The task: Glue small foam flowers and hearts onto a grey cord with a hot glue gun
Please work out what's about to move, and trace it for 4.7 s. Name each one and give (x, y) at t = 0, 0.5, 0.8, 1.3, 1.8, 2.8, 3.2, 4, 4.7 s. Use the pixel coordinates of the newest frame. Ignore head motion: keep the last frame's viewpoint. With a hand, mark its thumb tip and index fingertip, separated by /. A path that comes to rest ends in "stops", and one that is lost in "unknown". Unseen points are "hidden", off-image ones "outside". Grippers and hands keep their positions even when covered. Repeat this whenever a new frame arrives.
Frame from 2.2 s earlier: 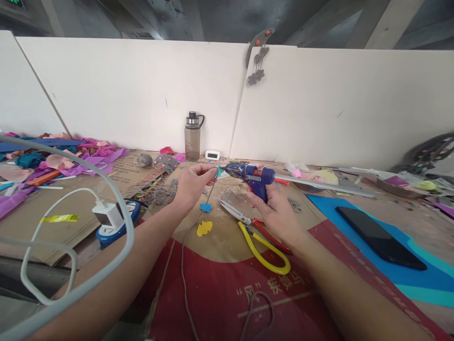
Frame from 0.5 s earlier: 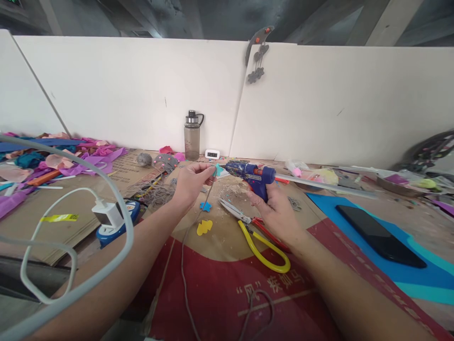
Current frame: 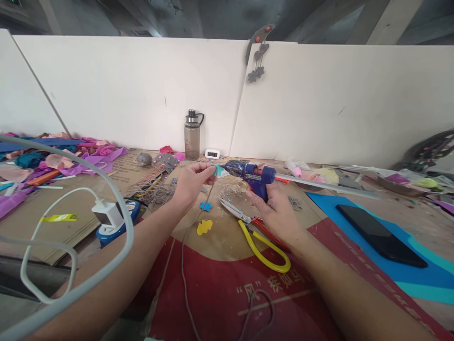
right hand: (248, 190)/(247, 182) (249, 190)/(246, 184) (249, 190)/(248, 187) (248, 191)/(246, 182) (248, 191)/(247, 184) (249, 189)/(248, 182) (249, 189)/(248, 183) (250, 188)/(249, 184) (238, 180)/(243, 181)

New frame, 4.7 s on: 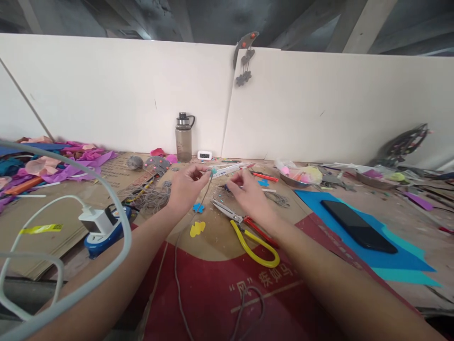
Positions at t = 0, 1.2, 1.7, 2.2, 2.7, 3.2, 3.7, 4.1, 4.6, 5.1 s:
teal foam flower: (214, 172) (218, 179) (218, 181) (220, 183) (221, 184) (221, 186) (221, 187) (216, 183) stops
grey cord: (176, 277) (203, 286) stops
left hand: (209, 173)/(210, 172) (219, 175)/(217, 177) (217, 181)/(217, 180) (216, 186)/(218, 182) (223, 183)/(221, 179) (223, 183)/(223, 181) (222, 184)/(221, 184) (217, 177)/(214, 180) stops
right hand: (229, 182)/(233, 183) (226, 171)/(227, 178) (224, 173)/(225, 178) (225, 174)/(226, 178) (226, 174)/(227, 179) (226, 175)/(226, 180) (225, 175)/(225, 181) (222, 179)/(222, 182) stops

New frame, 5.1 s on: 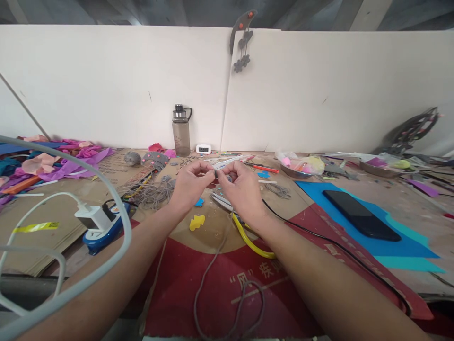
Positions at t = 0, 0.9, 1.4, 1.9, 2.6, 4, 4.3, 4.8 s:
right hand: (220, 172)/(223, 177) (222, 171)/(221, 174) (222, 173)/(219, 170) (218, 174)/(220, 179) (215, 171)/(223, 177) (219, 169)/(224, 167) (217, 171)/(223, 167) (222, 170)/(222, 172)

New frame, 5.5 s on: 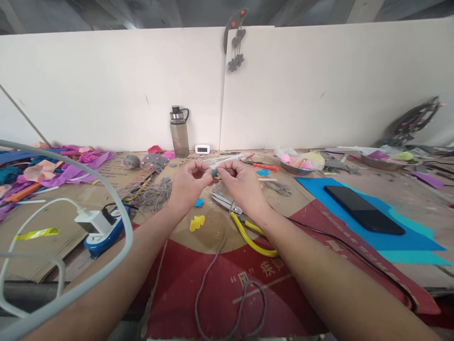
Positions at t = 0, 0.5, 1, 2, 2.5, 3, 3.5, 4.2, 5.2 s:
left hand: (215, 170)/(209, 170) (216, 172)/(211, 173) (218, 173)/(211, 175) (216, 175)/(210, 176) (214, 175)/(209, 175) (214, 176)/(211, 175) (215, 174)/(209, 176) (196, 167)/(195, 173) (210, 169)/(208, 176)

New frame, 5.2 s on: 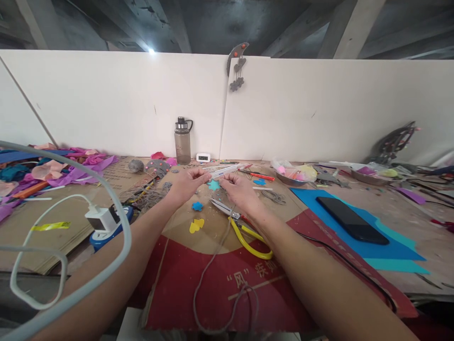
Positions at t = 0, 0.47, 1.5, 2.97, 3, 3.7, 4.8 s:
teal foam flower: (214, 186) (214, 185) (215, 182) (216, 183) (216, 183) (212, 179) (199, 166)
left hand: (212, 175)/(209, 181) (211, 173)/(212, 180) (207, 178)/(210, 179) (215, 184)/(215, 181) (215, 184)/(215, 182) (211, 177)/(210, 178) (198, 163)/(197, 165)
right hand: (218, 179)/(220, 184) (220, 180)/(219, 183) (221, 179)/(220, 182) (221, 180)/(219, 183) (221, 180)/(219, 183) (218, 182)/(217, 184) (242, 197)/(243, 198)

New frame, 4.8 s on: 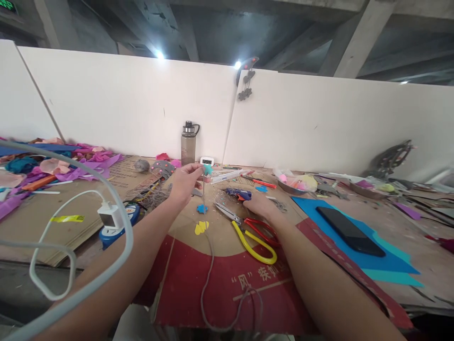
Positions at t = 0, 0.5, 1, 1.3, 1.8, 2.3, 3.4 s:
blue hot glue gun: (240, 194) (250, 167) (240, 168) (233, 168) (232, 170) (232, 170) hidden
right hand: (245, 202)/(246, 203) (247, 185)/(248, 178) unknown

